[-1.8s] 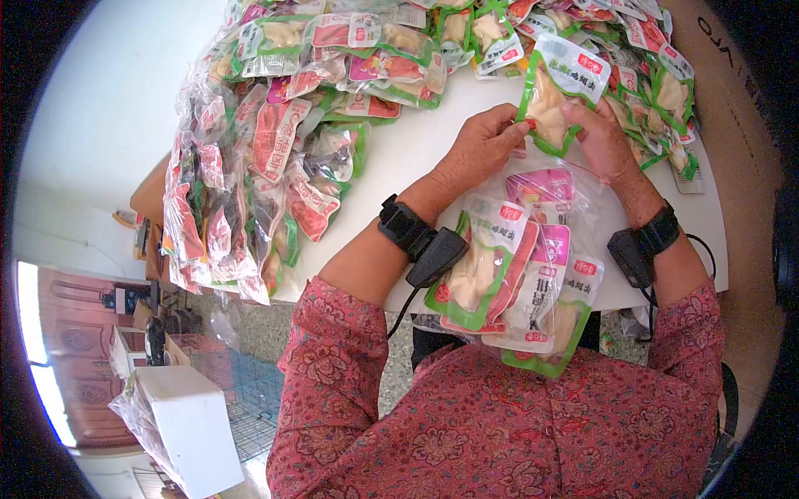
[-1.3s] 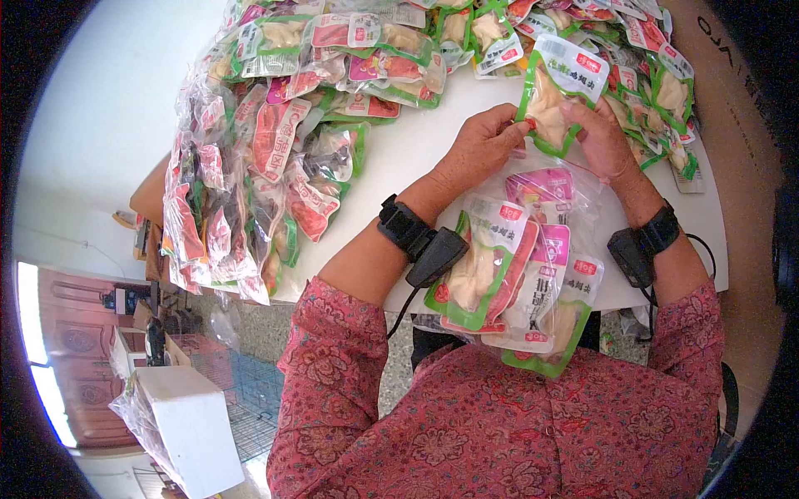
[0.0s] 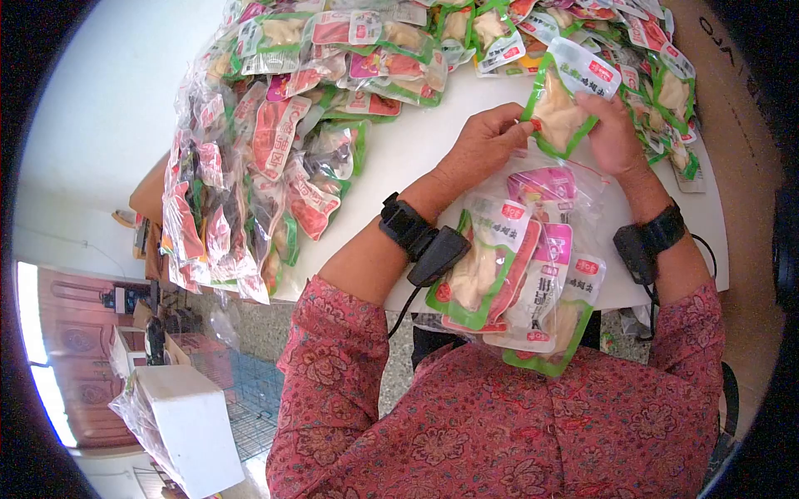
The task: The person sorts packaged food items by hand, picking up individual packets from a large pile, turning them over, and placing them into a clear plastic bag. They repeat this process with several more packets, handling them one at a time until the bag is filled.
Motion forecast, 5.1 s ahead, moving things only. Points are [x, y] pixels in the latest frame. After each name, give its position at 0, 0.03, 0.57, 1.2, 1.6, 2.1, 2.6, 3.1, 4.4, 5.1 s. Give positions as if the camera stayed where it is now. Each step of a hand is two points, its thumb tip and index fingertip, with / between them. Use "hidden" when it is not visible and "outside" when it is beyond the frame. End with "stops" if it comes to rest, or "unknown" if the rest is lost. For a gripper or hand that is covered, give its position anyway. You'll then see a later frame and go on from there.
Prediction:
clear plastic zip bag holding snack packets: [526, 254] [525, 255] [525, 255] [525, 249] [527, 252] [527, 252] [523, 245] [523, 231] [519, 212] [527, 231]
light green chicken wing tip packet: [568, 99] [568, 99] [567, 98] [541, 94] [549, 77] [558, 89] [545, 172] [543, 236] [574, 253] [574, 253]
green and white pickled snack packet: hidden hidden hidden hidden hidden hidden hidden hidden [622, 103] [531, 96]
left hand: [535, 126]/[538, 130] [535, 126]/[538, 131] [534, 128]/[534, 134] [507, 102]/[521, 117] [509, 101]/[514, 106] [535, 118]/[520, 126] [538, 96]/[520, 100] [534, 79]/[523, 92] [501, 82]/[509, 93] [509, 82]/[553, 114]
right hand: [579, 104]/[573, 85] [579, 107]/[573, 86] [584, 98]/[574, 81] [582, 84]/[569, 60] [590, 73]/[582, 71] [592, 83]/[585, 72] [573, 119]/[543, 96] [579, 160]/[553, 161] [634, 135]/[630, 87] [555, 129]/[537, 107]

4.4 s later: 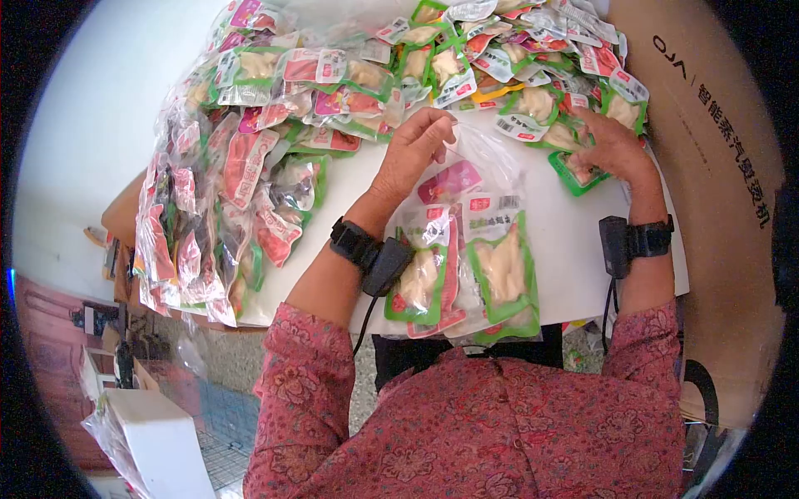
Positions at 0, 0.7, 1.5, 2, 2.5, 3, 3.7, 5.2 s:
clear plastic zip bag holding snack packets: [464, 237] [471, 254] [478, 262] [478, 264] [477, 264] [477, 264] [478, 264] hidden
green and white pickled snack packet: [568, 130] [473, 131] [482, 132] [481, 136] stops
left hand: [447, 119]/[456, 129] [455, 119]/[495, 146] [481, 153]/[481, 130] [475, 146]/[477, 136] [465, 134]/[474, 144] [462, 132]/[473, 140] [480, 154]/[482, 133] unknown
right hand: [579, 159]/[577, 113] [492, 159]/[475, 141] [493, 145]/[490, 126] [494, 147]/[488, 130] [491, 149]/[488, 137] stops

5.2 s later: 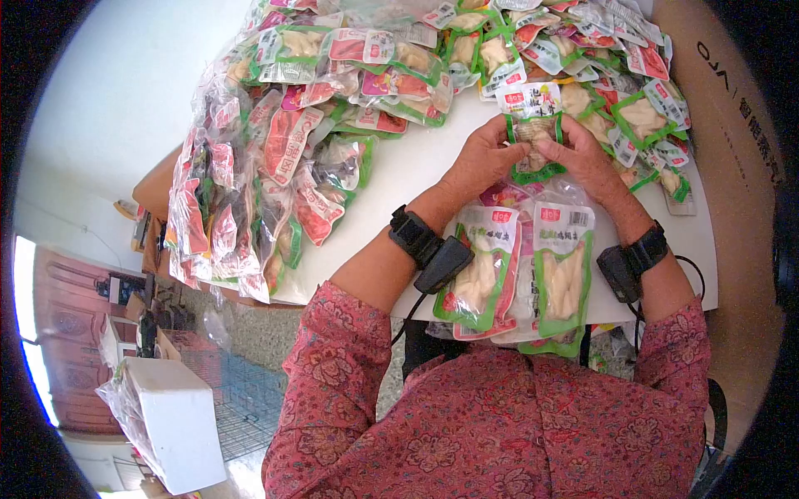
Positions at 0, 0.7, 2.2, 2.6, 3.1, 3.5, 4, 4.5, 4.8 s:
green and white pickled snack packet: [533, 131] [533, 131] [533, 131] [533, 132] [534, 130] [549, 115] [559, 105] stops
right hand: [540, 141]/[538, 130] [540, 143]/[539, 134] [541, 142]/[539, 132] [541, 142]/[538, 128] [542, 141]/[539, 130] [555, 121]/[551, 114] [564, 114]/[560, 105] stops

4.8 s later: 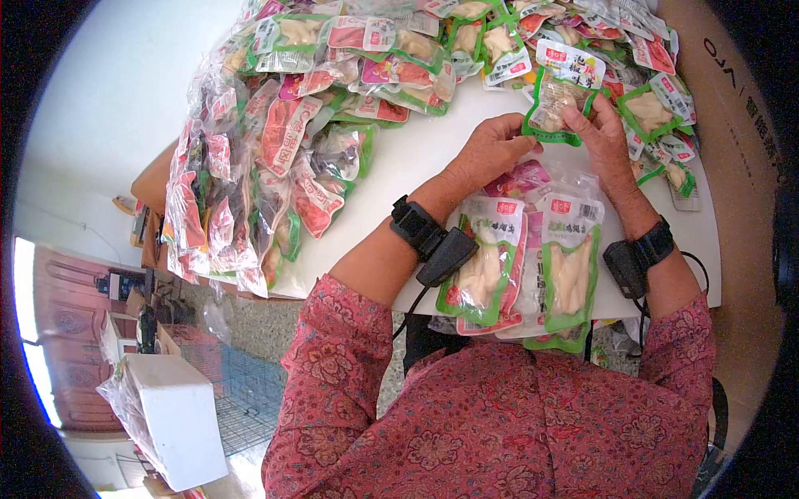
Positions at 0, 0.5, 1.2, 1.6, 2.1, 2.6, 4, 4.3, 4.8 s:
green and white pickled snack packet: [563, 94] [520, 88] [560, 108] [557, 113] [563, 116] stops
left hand: [534, 140]/[540, 139] [519, 114]/[528, 130] [539, 147]/[544, 128] [546, 141]/[549, 128] [548, 145]/[553, 124] [551, 148]/[556, 128] [545, 142]/[554, 125] stops
right hand: [568, 107]/[567, 98] [570, 112]/[553, 92] [583, 99]/[572, 94] [589, 98]/[571, 93] [582, 101]/[569, 93] [594, 95]/[571, 91] stops

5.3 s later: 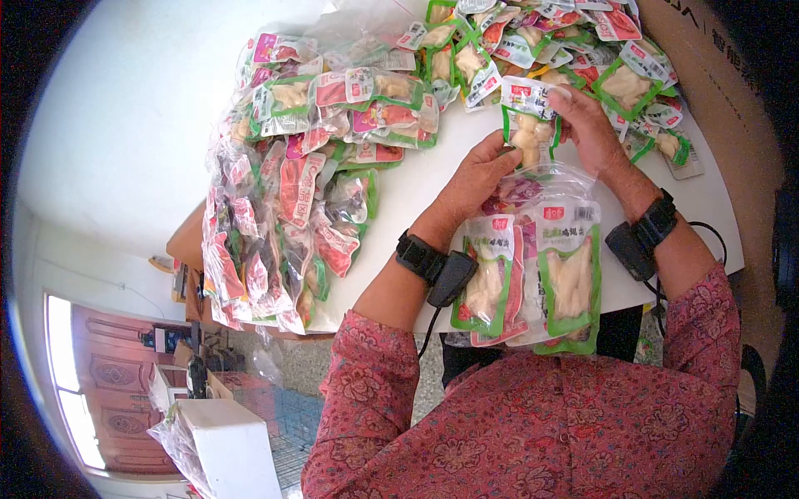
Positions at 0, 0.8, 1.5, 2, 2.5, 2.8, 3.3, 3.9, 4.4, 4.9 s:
clear plastic zip bag holding snack packets: [531, 256] [524, 247] [509, 276] [513, 235] [512, 236] [512, 235] [515, 244] [523, 249] stops
light green chicken wing tip packet: [569, 269] [566, 278] [550, 299] [545, 260] [557, 256] stops
green and white pickled snack packet: [531, 126] [519, 161] [494, 287] [477, 245] [486, 244] stops
green and white pickled snack packet: [635, 143] [635, 143] [635, 143] [635, 143] [635, 143] [600, 142] [584, 106] [478, 120] [482, 107] [491, 108]
left hand: [523, 155]/[531, 139] [519, 130]/[512, 128] [536, 112]/[529, 109] [486, 116]/[488, 127] [490, 140]/[492, 147] [477, 130]/[490, 143] [476, 140]/[487, 136] [471, 126]/[488, 126] [502, 142]/[503, 132] [494, 139]/[501, 140]
right hand: [554, 92]/[542, 101] [542, 110]/[523, 97] [527, 234]/[496, 220] [567, 83]/[553, 75] [629, 126]/[626, 120] [630, 158]/[604, 139] [588, 65]/[575, 56] [517, 119]/[507, 107] [523, 118]/[518, 112] [527, 117]/[513, 117]

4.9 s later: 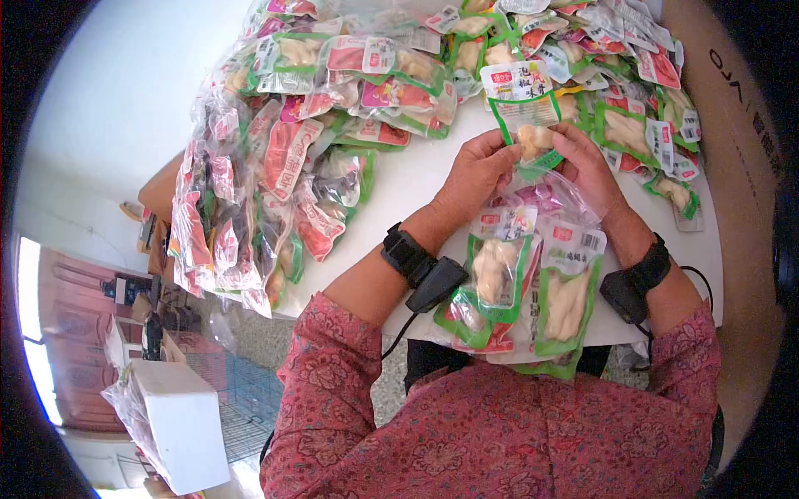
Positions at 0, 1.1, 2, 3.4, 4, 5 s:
green and white pickled snack packet: [526, 116] [529, 117] [534, 107] [536, 113] [539, 116] [545, 115]
right hand: [560, 136]/[543, 131] [560, 137]/[545, 132] [566, 130]/[545, 127] [546, 143]/[536, 131] [546, 144]/[538, 132] [552, 136]/[542, 129]

